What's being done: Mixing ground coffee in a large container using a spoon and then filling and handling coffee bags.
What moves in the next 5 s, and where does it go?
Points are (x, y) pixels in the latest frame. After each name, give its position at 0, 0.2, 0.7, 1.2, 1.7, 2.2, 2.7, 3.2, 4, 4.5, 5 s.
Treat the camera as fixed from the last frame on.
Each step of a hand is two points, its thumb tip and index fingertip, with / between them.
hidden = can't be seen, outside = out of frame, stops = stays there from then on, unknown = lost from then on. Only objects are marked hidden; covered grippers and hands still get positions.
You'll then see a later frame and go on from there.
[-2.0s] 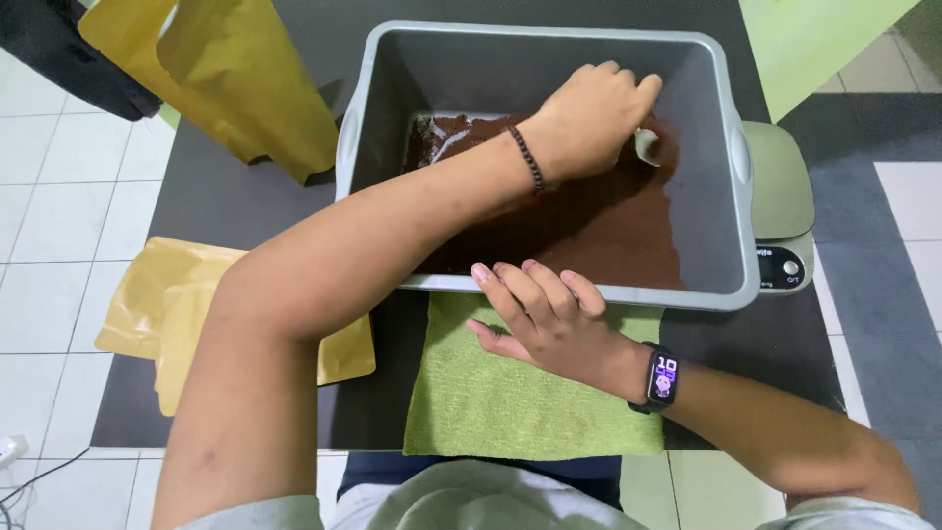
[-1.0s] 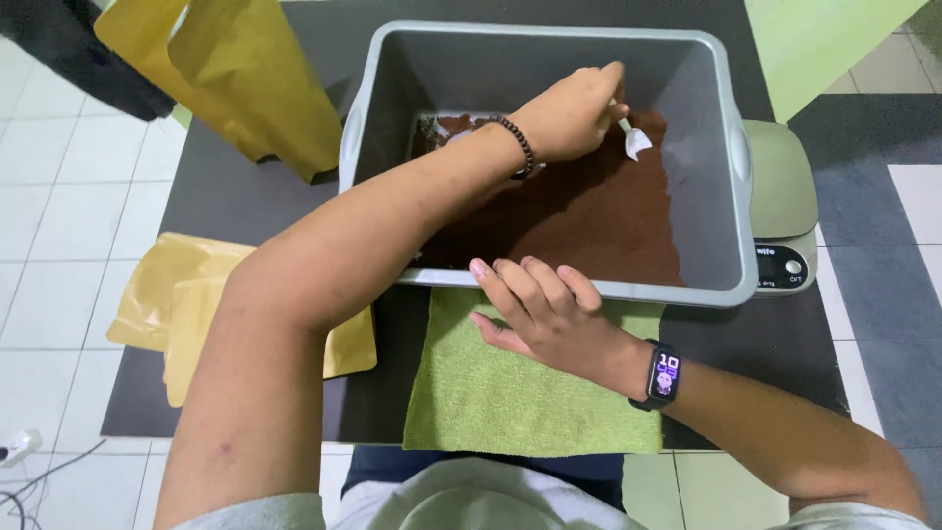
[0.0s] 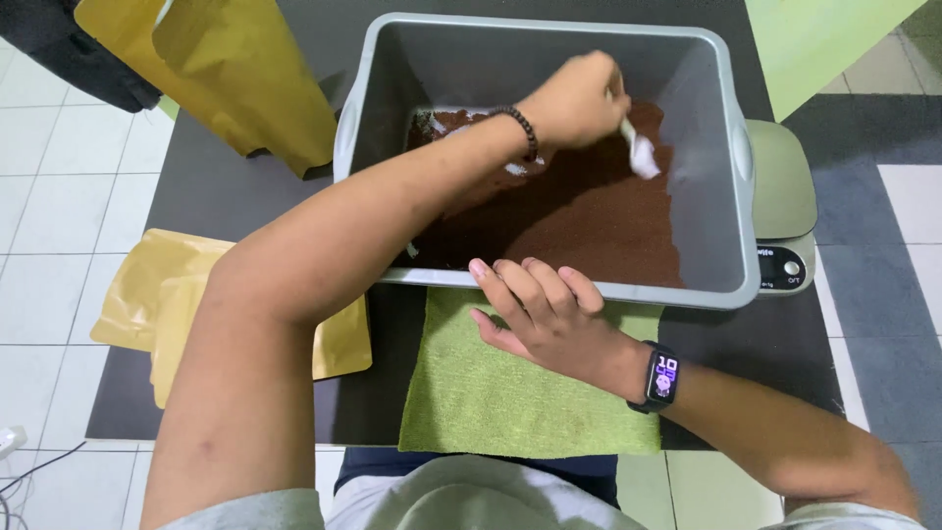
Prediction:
white plastic spoon: (637, 147) (628, 140) (644, 184) (624, 186) (643, 171) (647, 161) (637, 152) (632, 145) (613, 115) (624, 148) (625, 185)
left hand: (631, 103)/(625, 118) (610, 92)/(603, 108) (653, 142)/(631, 150) (617, 149)/(622, 165) (656, 139)/(638, 138) (647, 114)/(638, 122) (636, 101)/(621, 110) (615, 105)/(608, 115) (597, 74)/(595, 83) (628, 100)/(605, 109) (624, 143)/(614, 147)
right hand: (468, 314)/(479, 262) (469, 312)/(479, 261) (471, 311)/(480, 260) (618, 249)/(603, 277) (715, 82)/(730, 51) (727, 78)/(732, 90) (723, 83)/(744, 115) (725, 76)/(745, 106) (730, 82)/(742, 122) (728, 81)/(743, 112) (731, 78)/(744, 120)

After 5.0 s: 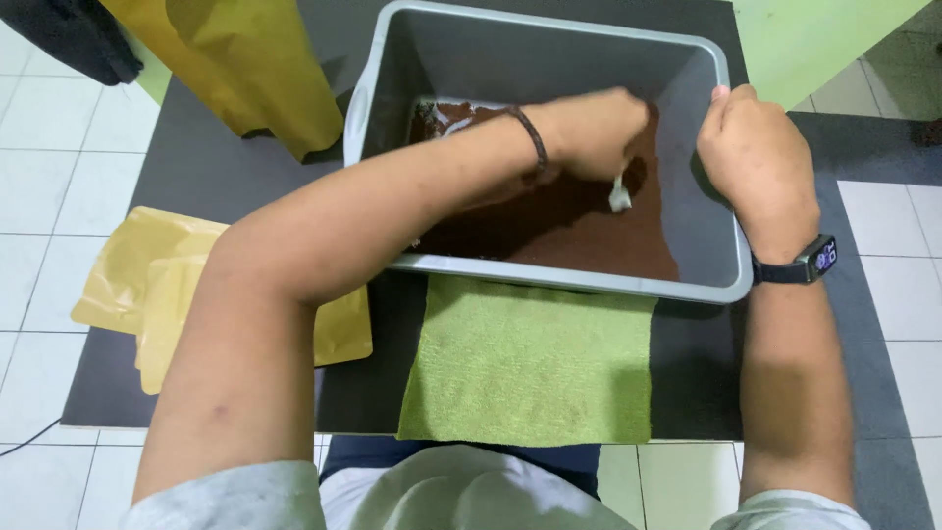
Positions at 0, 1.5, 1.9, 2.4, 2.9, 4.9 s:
white plastic spoon: (618, 191) (628, 205) (624, 192) (619, 176) stops
right hand: (721, 94)/(731, 134) (719, 94)/(729, 129) (584, 197)/(558, 137) unknown

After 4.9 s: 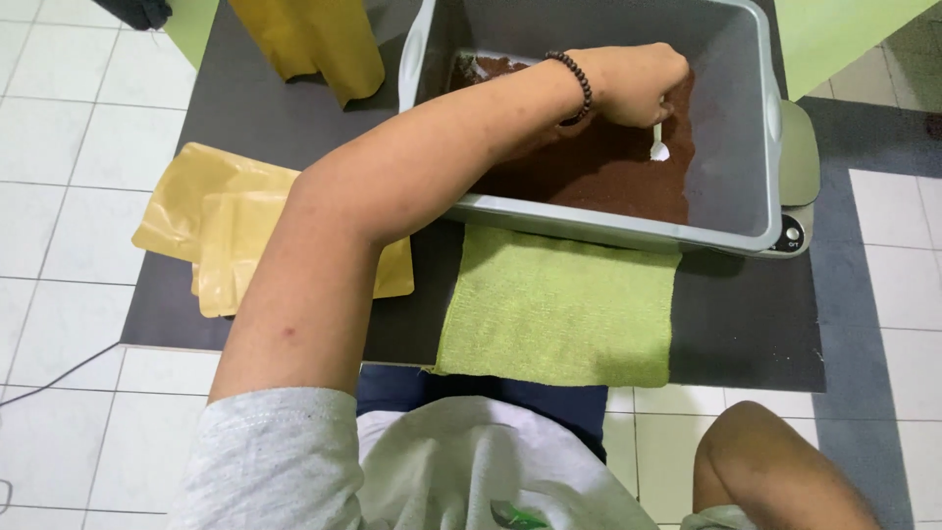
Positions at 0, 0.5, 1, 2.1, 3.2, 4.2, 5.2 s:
white plastic spoon: (658, 144) (666, 146) (651, 172) (650, 123) (652, 164) (661, 95) (639, 128)
left hand: (666, 109)/(650, 108) (674, 109)/(658, 111) (661, 125)/(648, 126) (657, 69)/(645, 75) (662, 131)/(642, 138) (640, 53)/(642, 57) (650, 113)/(625, 102)

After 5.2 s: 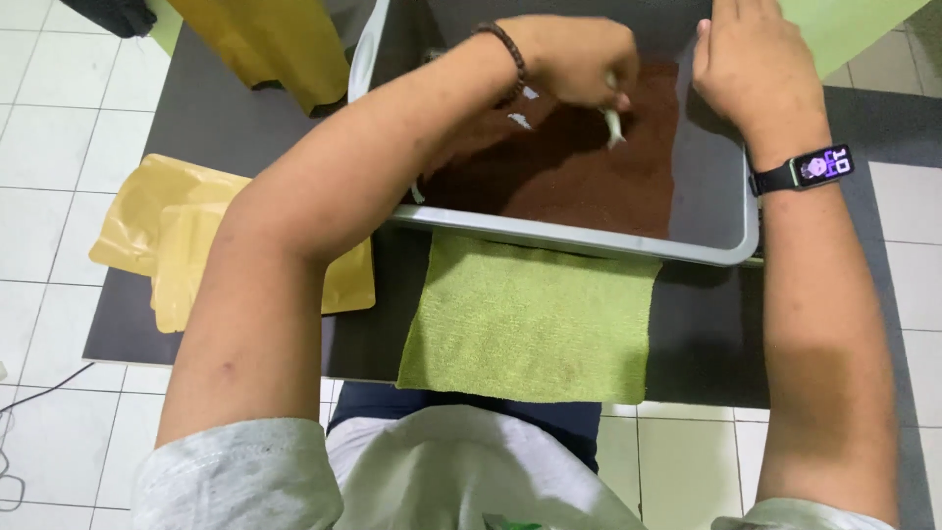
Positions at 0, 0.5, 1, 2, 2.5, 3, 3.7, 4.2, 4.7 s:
white plastic spoon: (614, 127) (635, 174) (655, 140) (633, 99) (553, 107) (435, 121) (389, 153) (349, 181) (349, 181)
yellow foil-lined coffee pouch: (343, 280) (343, 280) (343, 280) (343, 280) (343, 280) (343, 280) (343, 280) (343, 280) (301, 265)
left hand: (625, 111)/(599, 101) (644, 143)/(635, 150) (666, 99)/(661, 111) (627, 58)/(623, 55) unknown

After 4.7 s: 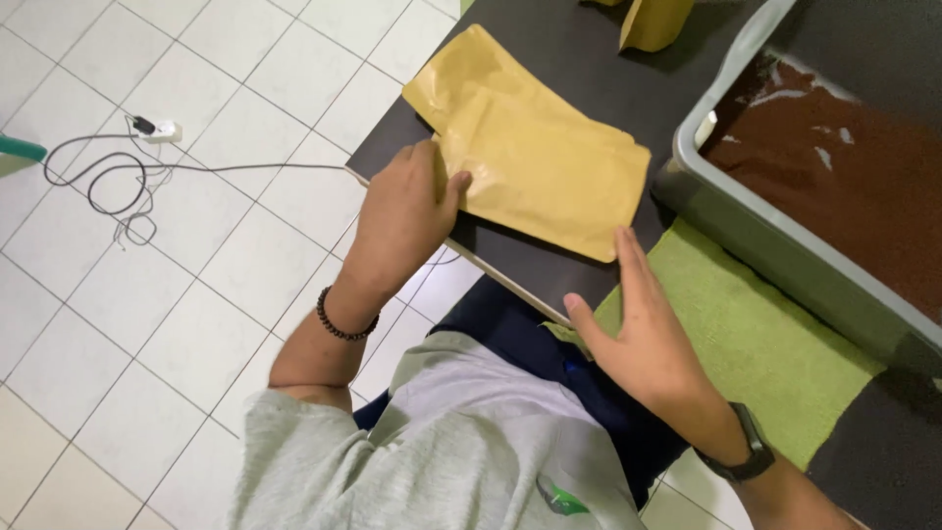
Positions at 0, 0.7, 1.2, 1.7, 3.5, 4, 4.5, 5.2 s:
white plastic spoon: (708, 127) (708, 127) (708, 127) (708, 127) hidden (722, 160) (900, 115) (871, 231)
yellow foil-lined coffee pouch: (537, 177) (781, 430) (761, 427) (734, 373) outside outside outside outside
left hand: (463, 175)/(436, 177) (664, 462)/(688, 422) (704, 503)/(762, 449) (697, 427)/(732, 365) (701, 125)/(700, 72) (693, 114)/(668, 132) (806, 107)/(856, 80) (843, 206)/(829, 219)
right hand: (571, 297)/(622, 229) (771, 467)/(927, 451) (715, 484)/(866, 374) (734, 442)/(883, 385) outside outside outside outside

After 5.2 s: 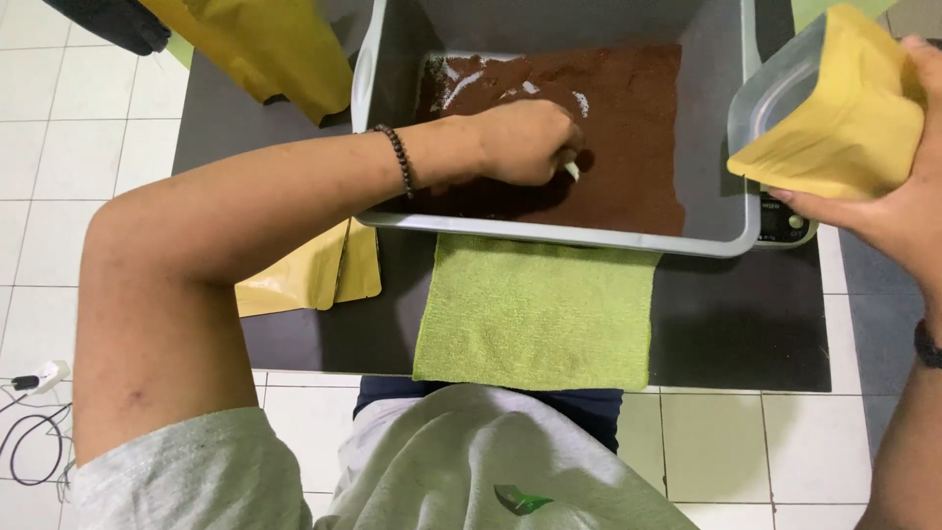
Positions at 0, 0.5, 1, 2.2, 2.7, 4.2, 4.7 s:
white plastic spoon: (570, 168) (556, 115) (646, 61) (575, 189) (560, 84) (555, 119) (684, 66)
yellow foil-lined coffee pouch: (827, 110) (763, 122) (715, 106) (764, 127) (734, 123) (753, 127) (743, 110)
left hand: (552, 153)/(552, 167) (527, 86)/(532, 115) (623, 83)/(607, 74) (571, 170)/(571, 185) (545, 51)/(539, 82) (533, 91)/(531, 114) (639, 68)/(659, 39)
right hand: (782, 197)/(909, 47) (750, 200)/(796, 70) (709, 189)/(728, 58) (738, 213)/(802, 64) (721, 210)/(758, 62) (732, 215)/(783, 61) (722, 203)/(773, 41)

